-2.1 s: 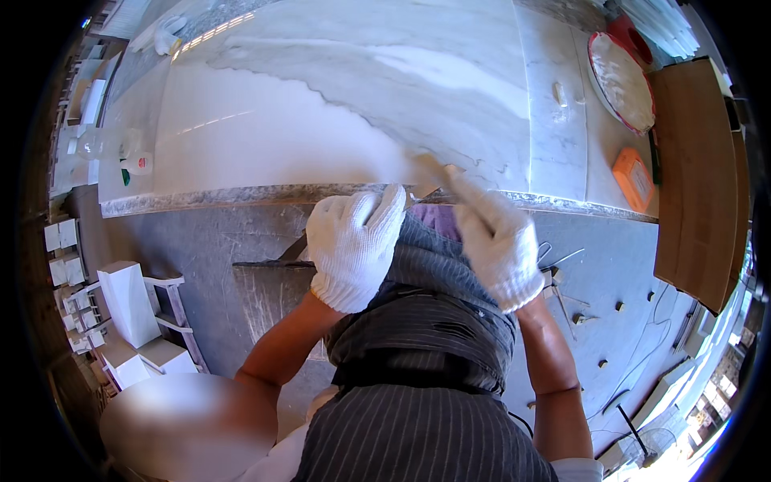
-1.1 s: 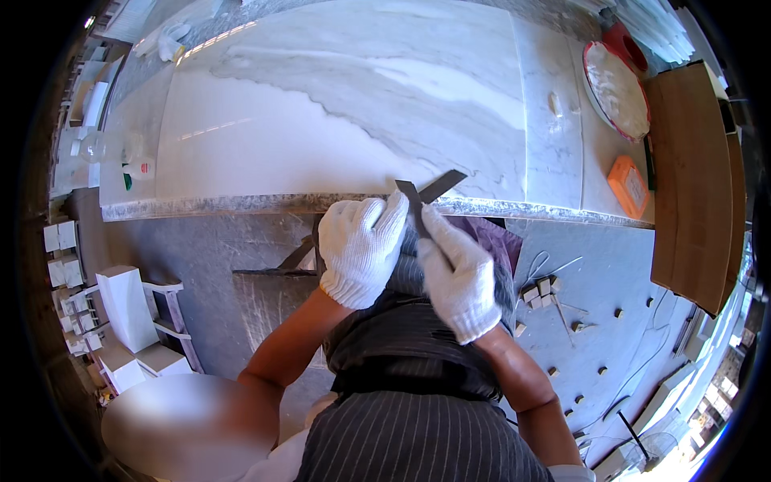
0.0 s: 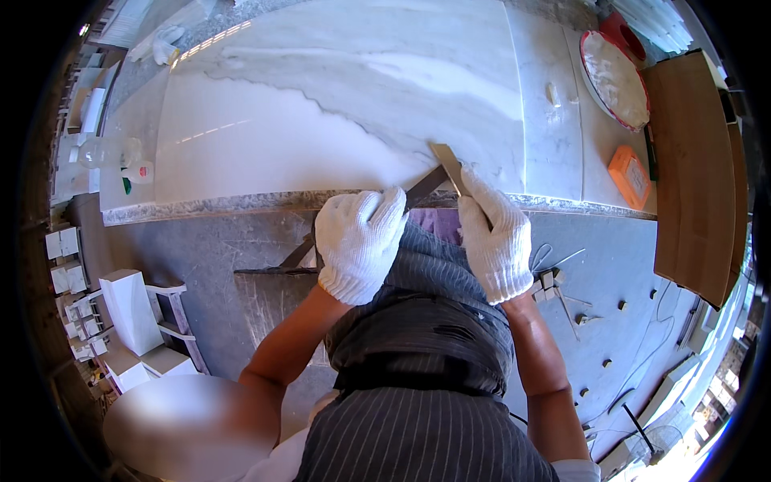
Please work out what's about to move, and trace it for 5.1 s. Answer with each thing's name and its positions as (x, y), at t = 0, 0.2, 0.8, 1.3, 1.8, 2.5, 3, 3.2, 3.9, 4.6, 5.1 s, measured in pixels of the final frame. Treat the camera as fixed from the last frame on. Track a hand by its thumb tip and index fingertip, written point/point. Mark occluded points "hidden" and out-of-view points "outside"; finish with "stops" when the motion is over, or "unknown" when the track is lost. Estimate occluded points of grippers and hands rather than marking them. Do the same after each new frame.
flat steel scraper blade: (449, 166) (416, 192) (431, 180) (430, 182) (420, 198) (490, 164) (525, 196) (527, 207) (558, 185) (280, 165) (275, 169)
dark steel scraper blade: (426, 184) (440, 175) (438, 176) (439, 177) (438, 175) hidden hidden hidden hidden hidden hidden
left hand: (400, 212)/(397, 193) (401, 208)/(398, 190) (399, 209)/(398, 193) (396, 216)/(398, 191) (393, 203)/(395, 180) (431, 200)/(436, 181) (568, 65)/(566, 49) (594, 69)/(591, 59) (311, 149)/(300, 100) (234, 162)/(222, 143) (234, 162)/(224, 144)
right hand: (467, 196)/(464, 160) (445, 222)/(434, 178) (456, 215)/(448, 181) (465, 216)/(458, 183) (449, 225)/(446, 187) (502, 199)/(521, 157) (530, 236)/(546, 193) (531, 246)/(544, 206) (537, 217)/(524, 215) (314, 152)/(294, 150) (309, 151)/(286, 153)

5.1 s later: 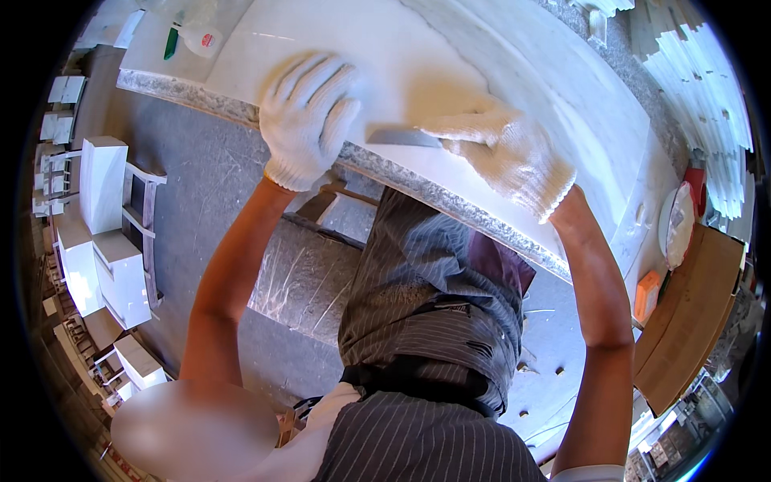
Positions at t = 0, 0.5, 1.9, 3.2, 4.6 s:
flat steel scraper blade: (404, 137) (396, 128) (396, 173) (398, 159) (403, 169)
left hand: (352, 98)/(350, 70) (351, 99)/(348, 71) (338, 104)/(342, 77) (346, 100)/(344, 70) (330, 101)/(336, 74)
right hand: (455, 144)/(428, 129) (450, 140)/(421, 123) (451, 168)/(415, 160) (452, 167)/(426, 151) (455, 160)/(423, 148)

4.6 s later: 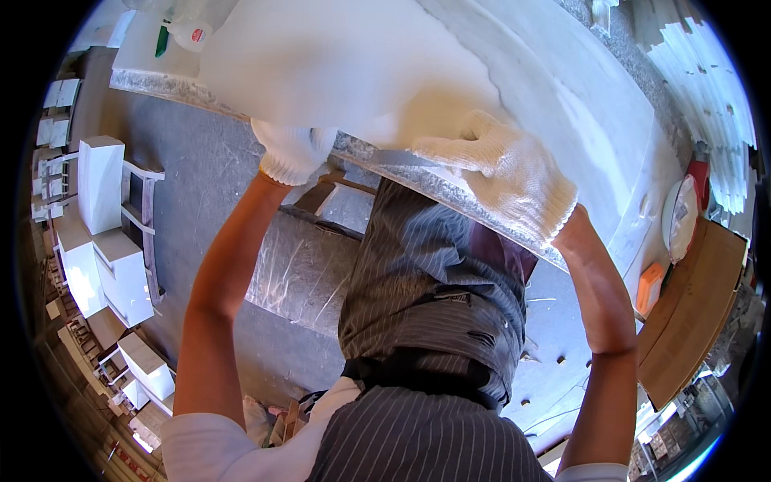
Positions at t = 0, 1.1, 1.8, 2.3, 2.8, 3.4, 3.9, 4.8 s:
flat steel scraper blade: (405, 158) (395, 155) (454, 126) (424, 291) (484, 226) (489, 234) (596, 264) (586, 252)
left hand: (328, 88)/(334, 60) (336, 85)/(338, 57) (343, 85)/(343, 57) (376, 116)/(372, 70) (425, 207)/(437, 156) (499, 270)/(483, 259) (331, 32)/(315, 1) outside
right hand: (458, 148)/(425, 136) (455, 133)/(416, 133) (494, 157)/(467, 133) (452, 299)/(436, 286) (502, 268)/(491, 234) (494, 284)/(523, 227) (582, 279)/(584, 264) (584, 271)/(583, 261)

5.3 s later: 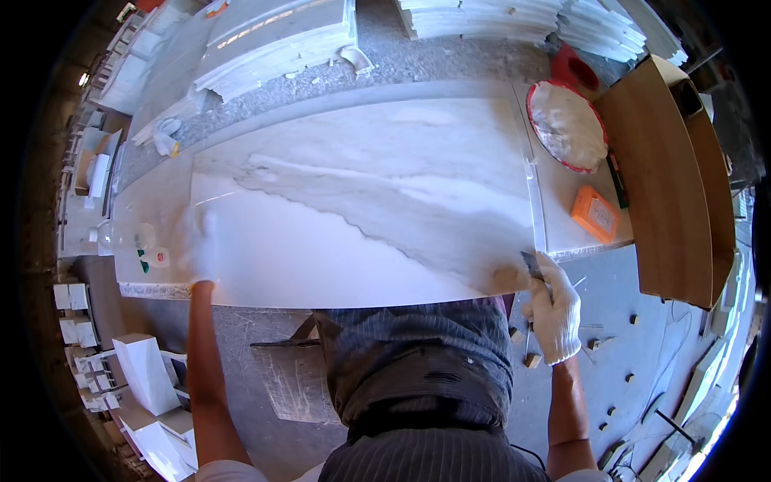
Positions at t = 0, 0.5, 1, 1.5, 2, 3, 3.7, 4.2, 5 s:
flat steel scraper blade: (532, 265) (549, 262) (507, 244) (491, 213) (506, 212) (504, 208) (510, 212) (498, 187) (467, 202)
white marble tile with grey veins: (365, 205) (367, 201) (352, 207) (357, 207) (364, 204) (352, 195) (346, 195) (347, 204) (361, 203)
left hand: (211, 212)/(198, 205) (392, 168)/(391, 143) (422, 274)/(420, 228) (289, 163)/(269, 143) (262, 166)/(247, 150) (249, 210)/(232, 185) (267, 242)/(258, 232) (287, 266)/(262, 230) (396, 345)/(385, 307)
right hand: (540, 283)/(537, 271) (532, 275)/(530, 255) (488, 246)/(485, 232) (482, 225)/(478, 208) (490, 227)/(487, 208) (493, 220)/(485, 204) (492, 223)/(485, 209) (487, 222)/(489, 197) (467, 242)/(470, 210)

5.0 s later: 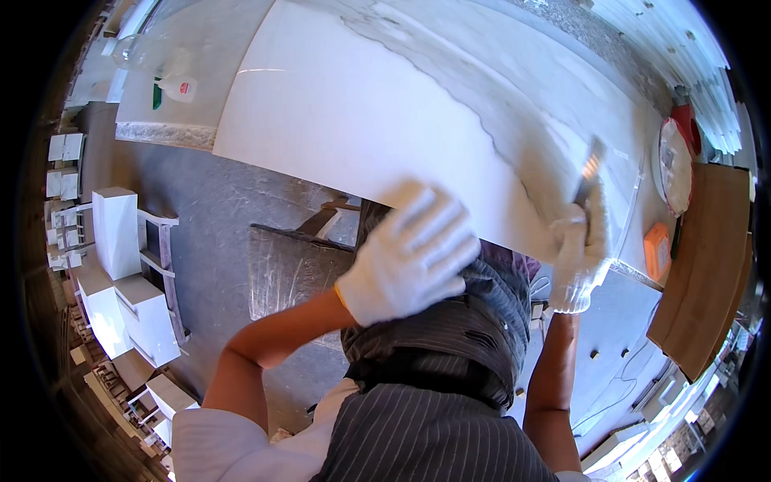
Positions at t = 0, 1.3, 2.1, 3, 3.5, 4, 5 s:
flat steel scraper blade: (589, 175) (407, 173) (485, 191) (482, 200) (501, 170) (481, 175) (522, 172)
left hand: (460, 290)/(468, 242) (449, 301)/(458, 283) (469, 256)/(463, 200) (479, 196)/(474, 209) (494, 172)/(493, 170) (492, 193)/(492, 189) (524, 187)/(524, 183)
right hand: (574, 212)/(586, 182) (464, 197)/(431, 172) (510, 237)/(511, 194) (677, 283)/(675, 279) (735, 247)/(734, 247) (727, 224)/(725, 231) (737, 247)/(741, 243)

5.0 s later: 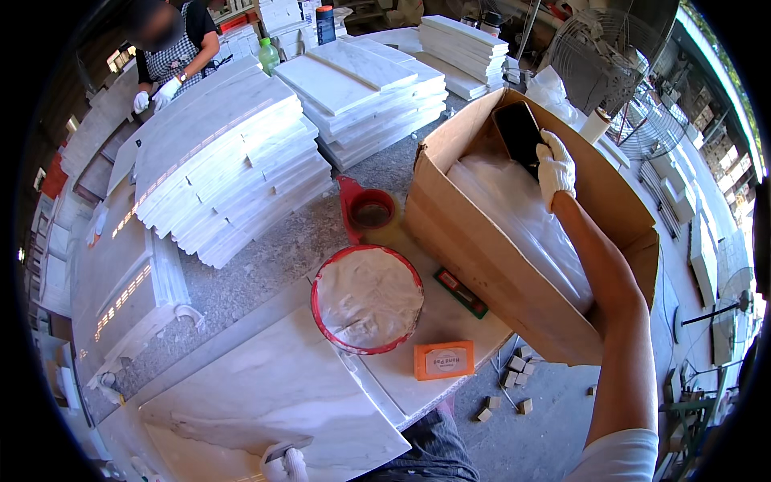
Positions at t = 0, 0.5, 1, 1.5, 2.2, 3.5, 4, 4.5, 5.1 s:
flat steel scraper blade: (289, 445) (291, 447) (293, 445) (308, 448) (325, 425) (391, 328) (387, 322) stops
left hand: (298, 449)/(297, 447) (296, 452)/(295, 449) (294, 448)/(295, 448) (307, 454)/(308, 448) (199, 443)/(182, 434) (160, 477)/outside stops
right hand: (538, 145)/(538, 133) (535, 149)/(539, 135) (549, 143)/(552, 132) (344, 467)/(312, 441) (338, 441)/(334, 430) (419, 345)/(415, 323) (406, 327)/(402, 313) (402, 327)/(397, 313) (411, 331)/(404, 311)

